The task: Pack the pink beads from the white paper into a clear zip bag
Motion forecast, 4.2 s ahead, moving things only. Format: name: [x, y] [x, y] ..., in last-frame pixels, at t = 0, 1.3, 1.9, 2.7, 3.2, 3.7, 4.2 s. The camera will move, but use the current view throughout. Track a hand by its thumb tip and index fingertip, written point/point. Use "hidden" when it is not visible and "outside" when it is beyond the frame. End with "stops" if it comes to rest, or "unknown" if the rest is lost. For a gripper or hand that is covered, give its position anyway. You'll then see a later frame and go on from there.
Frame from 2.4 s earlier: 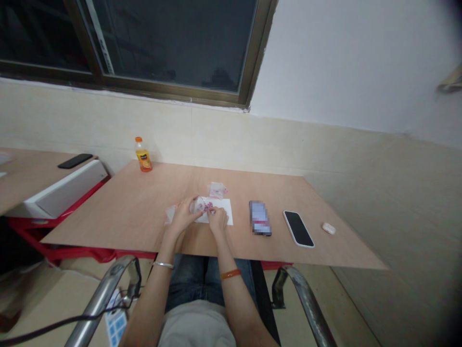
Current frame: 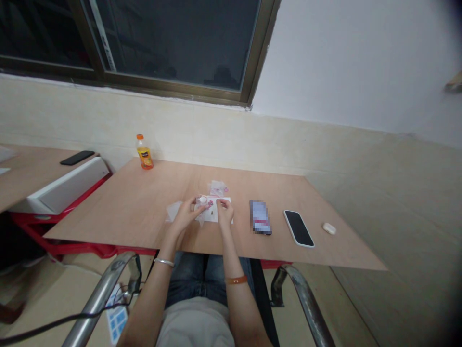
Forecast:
right hand: [219, 202]/[218, 201] [210, 210]/[209, 207] [217, 202]/[216, 202] [212, 198]/[211, 199] [214, 208]/[213, 206] [211, 210]/[211, 205] [212, 207]/[211, 207]

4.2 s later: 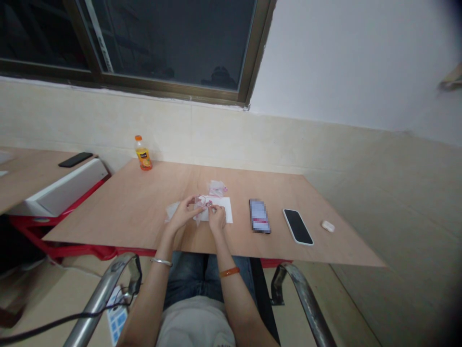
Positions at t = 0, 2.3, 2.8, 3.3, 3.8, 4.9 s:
right hand: [211, 206]/[211, 207] [205, 200]/[203, 201] [207, 196]/[207, 196] [202, 200]/[199, 204] [215, 193]/[210, 196] [204, 210]/[204, 210]

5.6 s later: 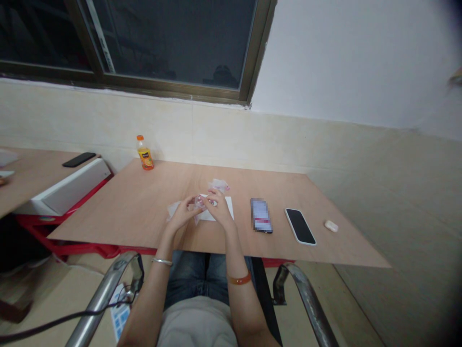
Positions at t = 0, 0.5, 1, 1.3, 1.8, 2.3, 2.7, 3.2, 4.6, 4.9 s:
clear zip bag: [199, 207] [198, 208] [200, 209] [200, 210] [201, 210] [201, 210] [202, 211] [207, 206] [208, 212] [208, 210]
left hand: [205, 208]/[203, 198] [206, 208]/[203, 199] [207, 209]/[204, 199] [207, 209]/[204, 198] [207, 210]/[207, 200] [208, 209]/[207, 200] [207, 209]/[202, 198] [203, 199]/[203, 203] [209, 203]/[208, 206] [209, 200]/[207, 204]
right hand: [203, 199]/[201, 202] [215, 200]/[212, 199] [213, 212]/[212, 205] [215, 209]/[216, 201] [206, 199]/[207, 191] [205, 201]/[204, 198] [208, 204]/[205, 206] [217, 196]/[215, 192] [209, 201]/[211, 208] [212, 199]/[213, 206]

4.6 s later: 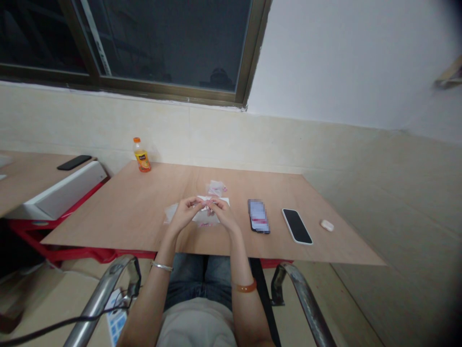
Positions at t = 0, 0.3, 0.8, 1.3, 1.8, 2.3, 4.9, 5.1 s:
clear zip bag: [206, 213] [206, 211] [206, 214] [208, 214] [209, 216] [212, 218] [216, 187] [216, 187]
left hand: [206, 204]/[206, 207] [206, 202]/[205, 205] [206, 204]/[204, 208] [209, 204]/[208, 210] [209, 205]/[205, 213] [210, 208]/[205, 215] [179, 216]/[180, 217] [184, 210]/[183, 215]
right hand: [207, 202]/[208, 209] [210, 200]/[210, 207] [206, 203]/[205, 211] [208, 204]/[208, 209] [210, 206]/[217, 212] [215, 207]/[221, 215] [194, 219]/[191, 222] [191, 211]/[189, 219]

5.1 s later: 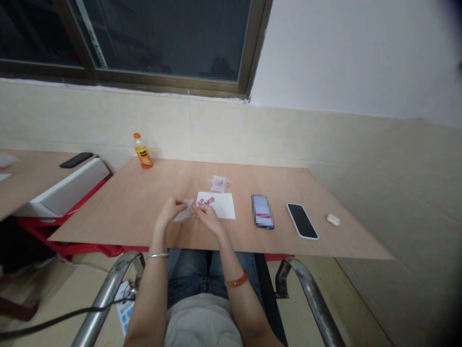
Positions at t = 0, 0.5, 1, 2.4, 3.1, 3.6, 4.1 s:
clear zip bag: [185, 208] [198, 213] [201, 213] [210, 204] [211, 199] [212, 198] [211, 203]
left hand: [187, 207]/[186, 211] [207, 207]/[203, 214] [206, 203]/[202, 212] [212, 196]/[212, 206] [214, 197]/[214, 203] [211, 197]/[210, 204] [211, 197]/[208, 204]
right hand: [194, 207]/[192, 215] [202, 198]/[199, 210] [205, 202]/[202, 210] [213, 195]/[210, 203] [215, 193]/[212, 201] [216, 196]/[212, 201] [214, 197]/[216, 198]

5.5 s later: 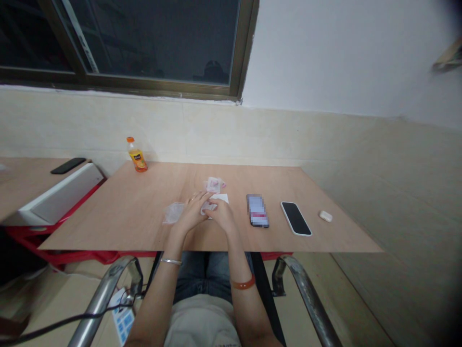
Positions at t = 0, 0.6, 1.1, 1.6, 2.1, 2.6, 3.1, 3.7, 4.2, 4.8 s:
clear zip bag: [206, 207] [203, 207] [201, 210] [198, 201] stops
left hand: [208, 213]/[214, 195] [209, 212]/[208, 199] [211, 213]/[206, 201] [204, 203]/[200, 189] [201, 203]/[197, 188] [203, 202]/[198, 188] [206, 206]/[201, 194] [199, 204]/[195, 191] stops
right hand: [205, 210]/[204, 204] [212, 204]/[206, 201] [209, 203]/[204, 202] [212, 205]/[209, 202] [204, 208]/[206, 205] [208, 206]/[207, 206] [208, 194]/[206, 194] [207, 210]/[204, 208] stops

